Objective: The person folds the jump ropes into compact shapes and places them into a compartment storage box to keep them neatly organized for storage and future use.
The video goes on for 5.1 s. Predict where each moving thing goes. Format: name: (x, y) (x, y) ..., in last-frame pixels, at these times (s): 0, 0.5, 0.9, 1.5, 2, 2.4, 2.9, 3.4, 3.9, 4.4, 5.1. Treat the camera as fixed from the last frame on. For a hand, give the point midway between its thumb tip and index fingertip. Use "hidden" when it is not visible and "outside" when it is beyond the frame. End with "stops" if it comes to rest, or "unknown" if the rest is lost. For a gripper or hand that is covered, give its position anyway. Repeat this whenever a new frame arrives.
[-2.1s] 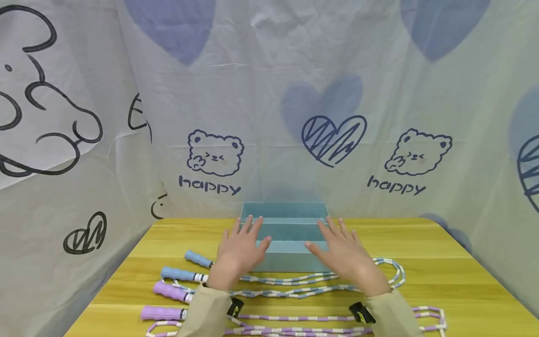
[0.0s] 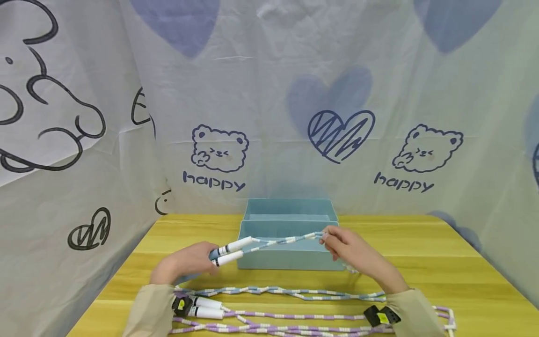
blue and white beaded jump rope: (265, 243) (273, 235) (274, 250) (274, 272) (277, 261) (279, 257) (267, 218) (269, 207) (300, 263) (303, 266) (292, 231)
left hand: (219, 265) (241, 254) (245, 261) (257, 277) (251, 273) (247, 267) (243, 243) (267, 226) (288, 272) (281, 266) (274, 245)
right hand: (318, 240) (345, 213) (344, 222) (284, 261) (300, 252) (313, 240) (352, 222) (324, 227) (296, 252) (302, 241) (292, 254)

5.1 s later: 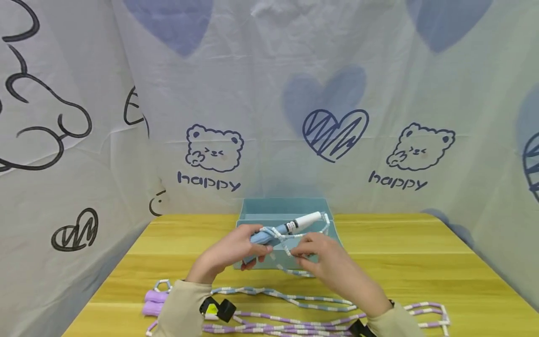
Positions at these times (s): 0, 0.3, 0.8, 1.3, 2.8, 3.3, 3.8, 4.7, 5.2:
blue and white beaded jump rope: (288, 229) (289, 225) (295, 227) (296, 227) (289, 250) (294, 245) (296, 255) stops
left hand: (270, 244) (275, 239) (279, 238) (281, 238) (282, 255) (288, 251) (286, 255) (281, 261) (281, 260)
right hand: (289, 254) (293, 246) (296, 239) (292, 238) (289, 243) (294, 238) (298, 238) (304, 241) (319, 230)

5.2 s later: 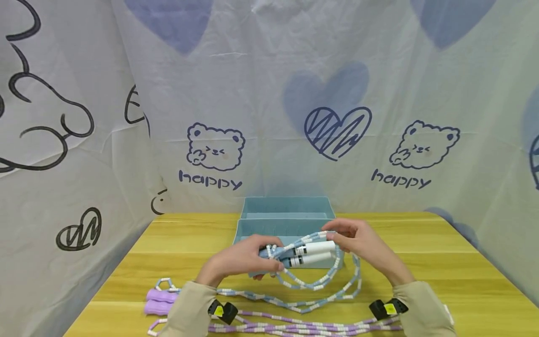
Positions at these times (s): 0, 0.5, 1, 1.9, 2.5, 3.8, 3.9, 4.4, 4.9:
blue and white beaded jump rope: (299, 256) (297, 244) (285, 231) (294, 240) (290, 252) (294, 243) (293, 243) (294, 253) (295, 253)
left hand: (282, 260) (286, 237) (274, 228) (286, 237) (298, 255) (284, 241) (283, 242) (281, 251) (289, 243)
right hand: (320, 230) (318, 244) (306, 259) (294, 252) (295, 246) (299, 246) (306, 244) (326, 220) (326, 229)

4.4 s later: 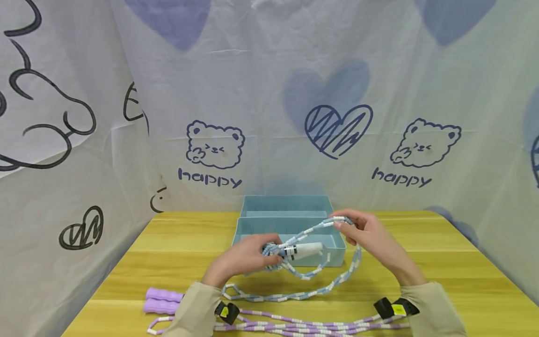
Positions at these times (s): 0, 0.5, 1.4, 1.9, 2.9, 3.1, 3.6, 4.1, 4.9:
blue and white beaded jump rope: (295, 252) (295, 253) (282, 230) (284, 234) (286, 246) (286, 246) (291, 243) (292, 251) (291, 246)
left hand: (281, 250) (289, 242) (275, 228) (280, 232) (291, 247) (288, 245) (283, 243) (287, 248) (289, 239)
right hand: (326, 220) (327, 228) (302, 269) (288, 261) (289, 246) (290, 246) (321, 224) (331, 218) (332, 236)

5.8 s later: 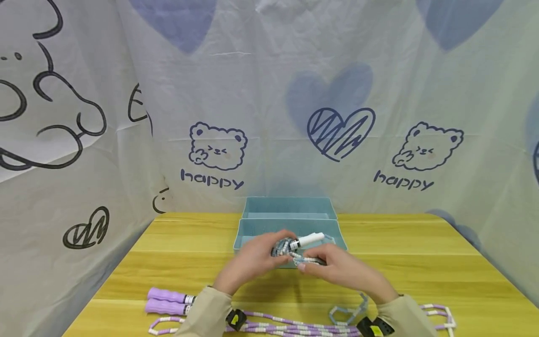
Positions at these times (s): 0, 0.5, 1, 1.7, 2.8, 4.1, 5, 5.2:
blue and white beaded jump rope: (291, 247) (288, 252) (295, 253) (297, 254) (292, 242) (289, 259) (297, 254) (299, 254)
right hand: (301, 263) (295, 247) (301, 237) (338, 224) (315, 271) (296, 249) (333, 222) (328, 235)

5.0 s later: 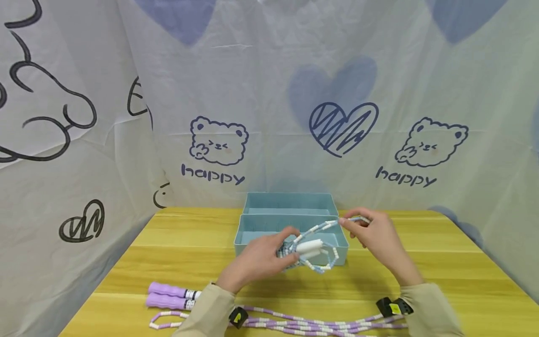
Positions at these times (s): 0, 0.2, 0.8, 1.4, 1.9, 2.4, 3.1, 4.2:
blue and white beaded jump rope: (297, 251) (300, 251) (285, 238) (283, 240) (288, 245) (281, 236) (293, 245) (297, 264)
left hand: (298, 242) (302, 239) (287, 228) (283, 222) (288, 226) (280, 216) (297, 232) (299, 241)
right hand: (334, 219) (329, 231) (311, 245) (299, 260) (297, 254) (303, 237) (304, 232) (300, 232)

